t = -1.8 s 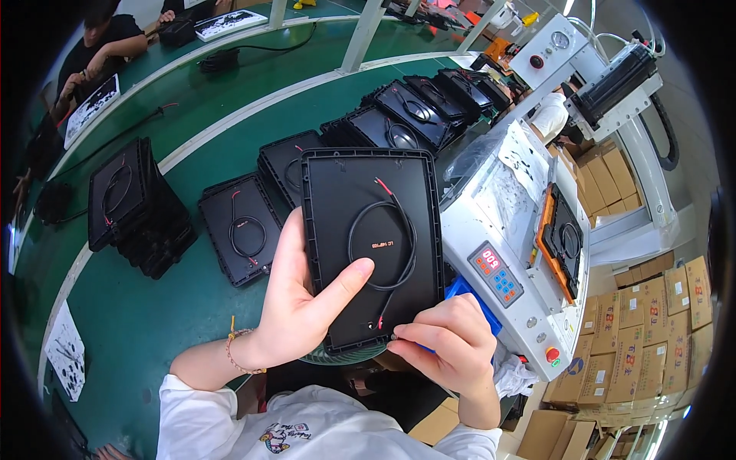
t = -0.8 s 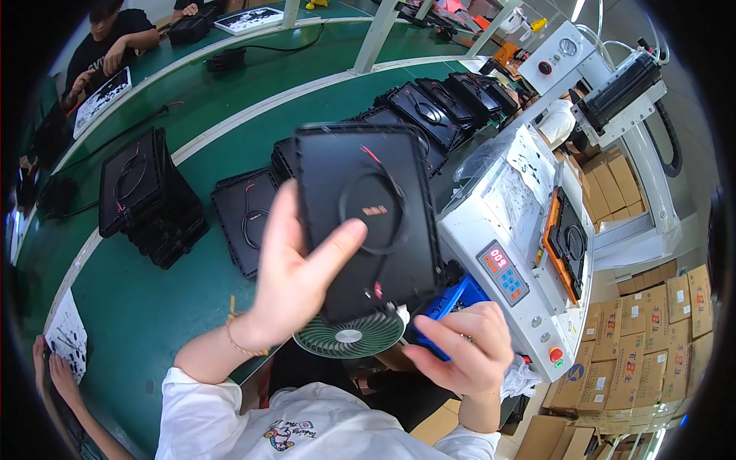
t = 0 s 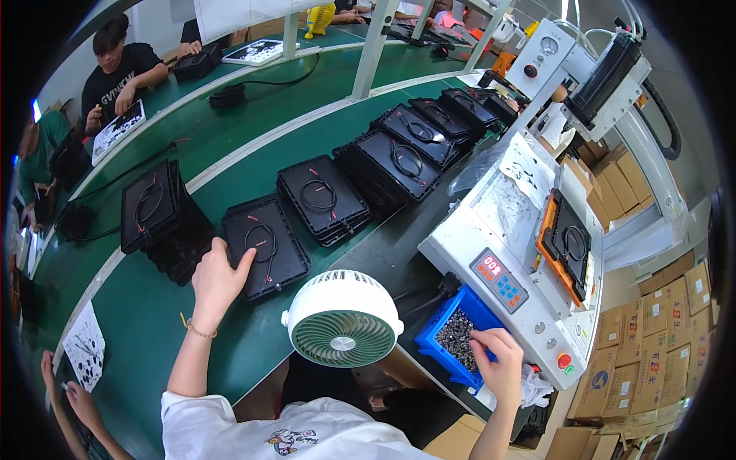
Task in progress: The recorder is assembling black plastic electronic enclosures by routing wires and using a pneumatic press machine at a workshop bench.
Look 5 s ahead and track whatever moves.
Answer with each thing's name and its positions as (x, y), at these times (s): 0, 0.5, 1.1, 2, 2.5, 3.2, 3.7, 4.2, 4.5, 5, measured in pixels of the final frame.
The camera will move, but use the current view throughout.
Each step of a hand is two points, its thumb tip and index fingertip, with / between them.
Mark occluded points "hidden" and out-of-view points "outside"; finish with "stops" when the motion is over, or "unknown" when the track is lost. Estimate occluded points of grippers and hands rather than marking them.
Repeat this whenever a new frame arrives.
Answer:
black plastic panel with coiled wire: (322, 195) (321, 194) (310, 177) (364, 239) (359, 239) (350, 235) (262, 216) (258, 244) stops
black plastic panel with coiled wire: hidden hidden hidden (300, 192) (300, 192) (300, 192) (300, 192) (300, 192) (300, 192) (329, 199)
small metal nut: hidden hidden (475, 325) (382, 329) (387, 332) (386, 329) (307, 278) hidden hidden hidden
left hand: (249, 247)/(226, 249) (298, 196)/(286, 189) (276, 168)/(277, 166) (358, 252)/(350, 234) (356, 252)/(348, 234) (353, 246)/(345, 232) (271, 218)/(252, 189) (239, 242)/(220, 228) (269, 214)/(259, 219) (312, 206)/(302, 170)
right hand: (471, 345)/(475, 336) (451, 353)/(454, 348) (474, 328)/(479, 318) (395, 336)/(388, 322) (394, 338)/(395, 323) (394, 341)/(388, 320) (469, 346)/(501, 320) (489, 350)/(488, 338) (474, 354)/(474, 343) (458, 355)/(460, 349)

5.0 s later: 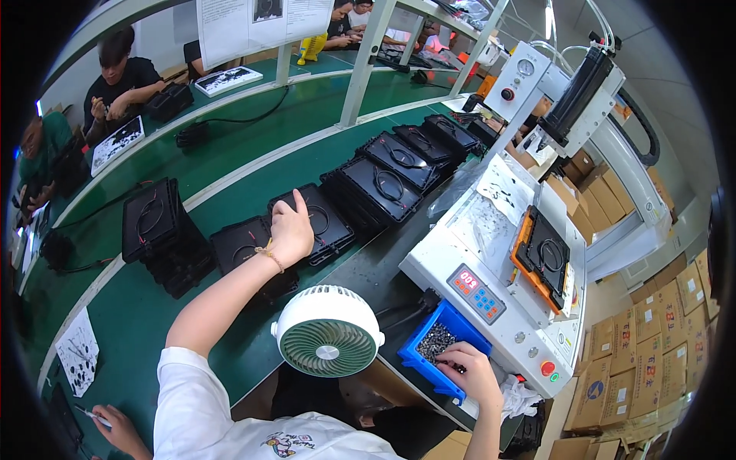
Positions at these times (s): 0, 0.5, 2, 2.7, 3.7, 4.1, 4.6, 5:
black plastic panel with coiled wire: (315, 221) (313, 221) (343, 247) (343, 256) (238, 244) (235, 261) stops
small metal nut: hidden hidden (411, 361) (381, 345) (264, 301) (254, 305) hidden hidden
left hand: (300, 228)/(291, 193) (286, 228)/(282, 193) (341, 266)/(330, 227) (355, 280)/(343, 240) (238, 246)/(223, 227) (223, 258)/(211, 246) (282, 232)/(270, 232) (307, 230)/(309, 193)
right hand: (442, 367)/(443, 361) (439, 363)/(441, 357) (411, 361)/(415, 352) (383, 350)/(391, 339) (447, 359)/(450, 352) (441, 350)/(442, 346) (436, 363)/(437, 354) (437, 365)/(438, 359)

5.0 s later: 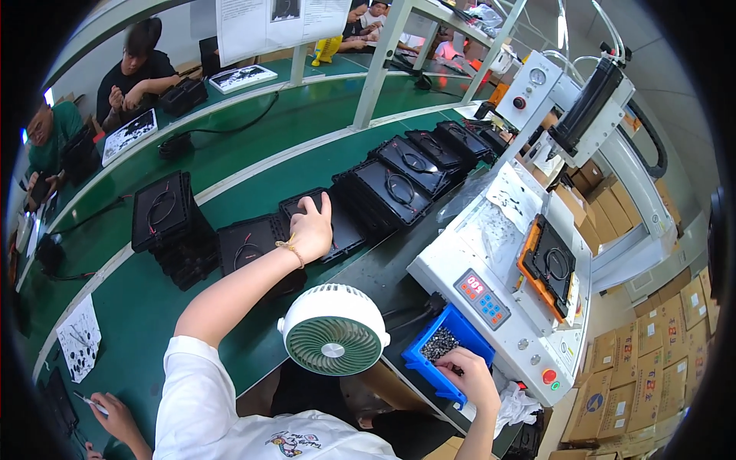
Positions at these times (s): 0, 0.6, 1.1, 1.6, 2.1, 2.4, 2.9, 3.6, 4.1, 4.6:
black plastic panel with coiled wire: (333, 225) (333, 226) (344, 230) (349, 234) (336, 218) (334, 212) (410, 227) (366, 250) (361, 254) (360, 262)
small metal nut: hidden hidden hidden hidden hidden (461, 348) (432, 344) (382, 347) (388, 349) (390, 355)
left hand: (319, 230)/(323, 193) (311, 225)/(302, 203) (327, 220)/(297, 206) (334, 205)/(322, 207) (320, 208)/(322, 206) (292, 198)/(302, 195) (301, 228)/(309, 204) (355, 279)/(357, 247) (360, 282)/(363, 252) (366, 283)/(370, 259)
right hand: (441, 369)/(442, 363) (440, 366)/(442, 361) (438, 367)/(440, 360) (438, 365)/(441, 359) (450, 355)/(453, 351) (467, 349)/(469, 344) (434, 348)/(431, 338) (384, 349)/(392, 341) (381, 357)/(396, 346) (383, 361)/(399, 352)

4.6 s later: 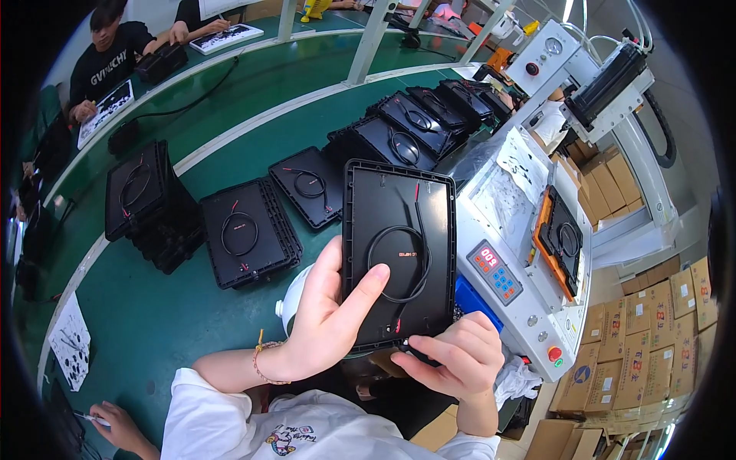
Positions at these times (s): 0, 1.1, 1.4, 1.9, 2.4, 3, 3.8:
black plastic panel with coiled wire: (398, 256) (251, 214) (225, 236) (237, 222) stops
black plastic panel with coiled wire: (309, 186) (309, 186) (309, 186) (309, 186) (326, 182) (317, 169) (428, 272)
small metal nut: (406, 343) (291, 277) (246, 277) hidden hidden hidden hidden
left hand: (382, 265)/(384, 234) (251, 208)/(242, 186) (210, 222)/(204, 221) (318, 206)/(303, 192) (305, 190)/(282, 190) (298, 163)/(299, 161) (335, 272)/(343, 223)
right hand: (398, 348)/(417, 341) (460, 343)/(473, 335) (456, 330)/(464, 320) (449, 341)/(449, 331) (448, 343)/(451, 337) (460, 331)/(461, 326) (435, 355)/(439, 344)

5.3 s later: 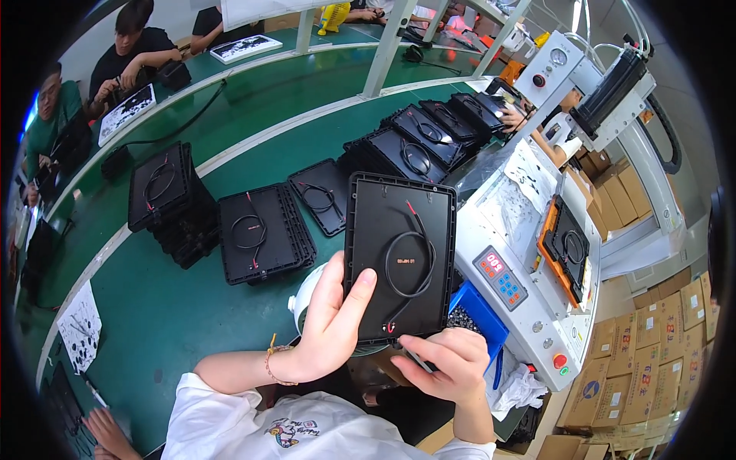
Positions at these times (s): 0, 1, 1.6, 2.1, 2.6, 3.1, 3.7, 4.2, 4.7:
black plastic panel with coiled wire: (399, 260) (268, 230) stops
black plastic panel with coiled wire: (322, 195) (322, 195) (340, 195) (336, 187) (339, 171) (406, 230) (411, 270) (413, 277) (306, 213)
small metal nut: hidden hidden hidden hidden hidden (479, 337) (430, 355) (404, 362) (313, 280)
left hand: (367, 271)/(375, 240) (281, 197)/(270, 183) (308, 187)/(297, 191) (322, 194)/(304, 191) (314, 163)/(310, 159) (347, 232)/(333, 194) (394, 290)/(379, 248) (400, 298)/(390, 255) (287, 206)/(282, 188)
right hand: (400, 353)/(409, 337) (478, 332)/(478, 327) (447, 342)/(449, 333) (449, 341)/(450, 332) (449, 339)/(448, 333) (480, 340)/(484, 335) (430, 359)/(436, 350) (408, 368)/(410, 355) (367, 234)/(369, 196)

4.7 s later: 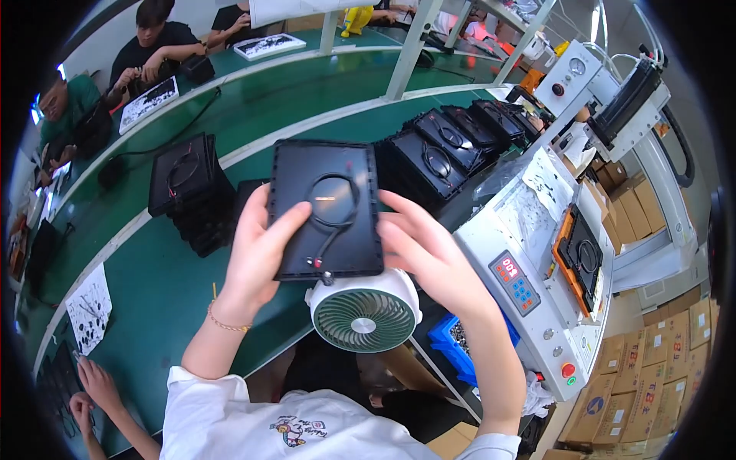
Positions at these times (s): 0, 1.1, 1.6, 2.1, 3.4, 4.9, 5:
black plastic panel with coiled wire: (327, 209) (287, 194) (255, 161) (256, 167) stops
black plastic panel with coiled wire: (582, 255) (582, 255) (582, 255) (582, 255) (585, 234) (459, 272) (465, 278)
stack of black plastic panels: (251, 212) (296, 208) (266, 174) (255, 180) stops
left hand: (305, 202)/(300, 185) (288, 221)/(275, 218) (278, 206)/(263, 206) (270, 215)/(270, 220) (470, 311)/(489, 321) (436, 257)/(491, 256) (450, 289)/(494, 260)
right hand: (384, 233)/(386, 197) (331, 187)/(329, 204) (314, 141)/(309, 167) (330, 180)/(347, 182) (557, 230)/(597, 226) (460, 457)/(474, 433) (454, 419)/(482, 395)

